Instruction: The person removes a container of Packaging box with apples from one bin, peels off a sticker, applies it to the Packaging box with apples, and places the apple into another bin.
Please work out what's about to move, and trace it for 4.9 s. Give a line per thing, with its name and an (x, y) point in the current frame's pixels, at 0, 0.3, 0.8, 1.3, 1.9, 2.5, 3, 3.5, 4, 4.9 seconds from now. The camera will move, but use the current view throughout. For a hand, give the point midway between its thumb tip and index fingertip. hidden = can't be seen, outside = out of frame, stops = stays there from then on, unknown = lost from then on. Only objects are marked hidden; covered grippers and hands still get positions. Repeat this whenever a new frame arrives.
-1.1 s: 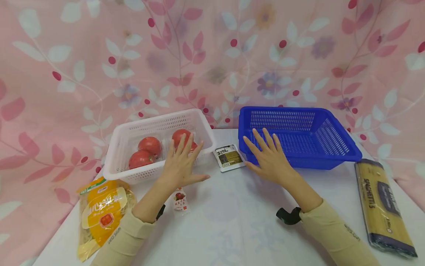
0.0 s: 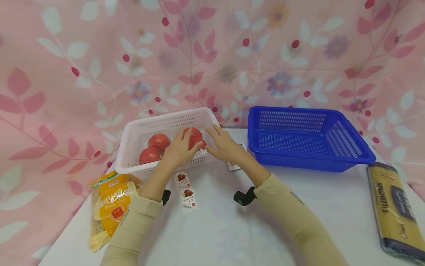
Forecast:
clear plastic box of red fruit: (194, 140) (194, 140) (193, 139) (194, 138) (195, 138) (192, 136) (196, 128) (212, 126) (232, 147) (246, 183)
left hand: (195, 136) (191, 131) (187, 135) (189, 134) (188, 134) (187, 129) (191, 120) (206, 123) (225, 154) (239, 199)
right hand: (204, 138) (199, 134) (194, 133) (195, 133) (194, 134) (195, 130) (200, 123) (217, 121) (242, 150) (259, 189)

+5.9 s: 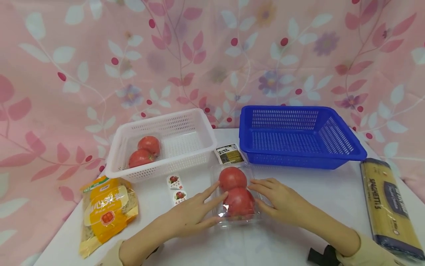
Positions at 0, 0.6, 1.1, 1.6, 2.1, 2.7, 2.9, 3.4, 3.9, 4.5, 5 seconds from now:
white sticker backing strip: (177, 190) (177, 190) (190, 197) (194, 192) (204, 186) (218, 194) (216, 193) (211, 192) (211, 192) (209, 191) (188, 197)
white fruit label sticker: (175, 182) (175, 182) (192, 188) (197, 184) (205, 178) (220, 175) (220, 176) (225, 172) (222, 187) (232, 183) (235, 173)
left hand: (224, 207) (181, 186) (191, 197) (195, 191) (209, 196) (225, 201) (224, 200) (218, 185) (219, 187) (216, 186) (197, 190)
right hand: (252, 195) (245, 191) (239, 199) (237, 201) (232, 200) (227, 175) (228, 179) (234, 182) (232, 188) (239, 176) (241, 168)

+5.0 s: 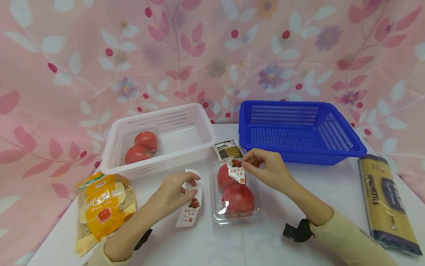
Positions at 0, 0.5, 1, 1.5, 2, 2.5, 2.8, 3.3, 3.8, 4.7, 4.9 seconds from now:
white sticker backing strip: (190, 199) (186, 205) (181, 200) stops
white fruit label sticker: (236, 171) (236, 174) (236, 174) (237, 174) (236, 175) (235, 178) stops
left hand: (197, 187) (189, 189) (196, 186) (226, 182) (225, 185) (228, 188) (229, 190) (230, 194) (229, 197) stops
right hand: (241, 165) (238, 168) (237, 169) (237, 168) (236, 167) (235, 172) (236, 174) (237, 174) (236, 173) (240, 186) (242, 190)

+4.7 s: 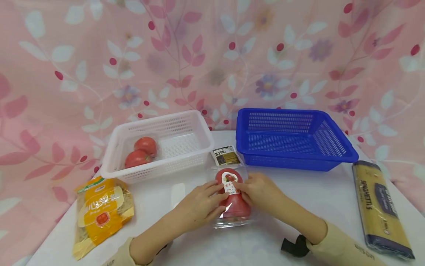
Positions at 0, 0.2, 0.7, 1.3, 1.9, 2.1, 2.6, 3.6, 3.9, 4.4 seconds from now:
clear plastic box of red fruit: (232, 196) (232, 196) (232, 196) (232, 196) (230, 197) (230, 197) (231, 197) (242, 191) (263, 165) (298, 130)
white fruit label sticker: (230, 183) (230, 183) (229, 184) (231, 182) (229, 185) (228, 184) (230, 185) (239, 178) (260, 152) (294, 114)
left hand: (225, 203) (225, 203) (224, 203) (217, 184) (219, 184) (217, 187) (218, 188) (234, 183) (255, 157) (290, 115)
right hand: (237, 190) (239, 193) (240, 194) (242, 177) (241, 183) (240, 184) (241, 185) (250, 179) (270, 152) (305, 113)

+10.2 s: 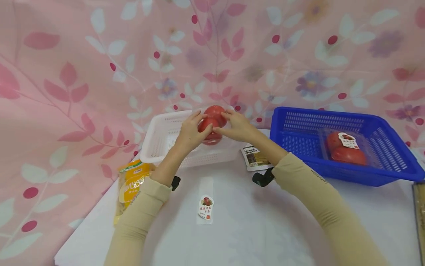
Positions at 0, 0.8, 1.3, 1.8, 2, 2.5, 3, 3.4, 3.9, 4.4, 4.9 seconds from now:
clear plastic box of red fruit: (212, 125) (267, 162) (269, 204) (264, 202) (263, 202) (261, 205) stops
white sticker backing strip: (206, 201) (206, 201) (206, 201) (206, 201) (206, 201) (206, 201) (211, 203) (220, 197) (248, 189) (260, 189) (261, 184)
left hand: (208, 120) (257, 176) (256, 215) (251, 219) (244, 214) (201, 203) (207, 207) (214, 200) (238, 197) (249, 200) (246, 196)
right hand: (216, 121) (273, 172) (273, 211) (271, 214) (271, 212) (266, 207) (264, 208) (254, 205) (247, 200) (255, 196) (260, 202)

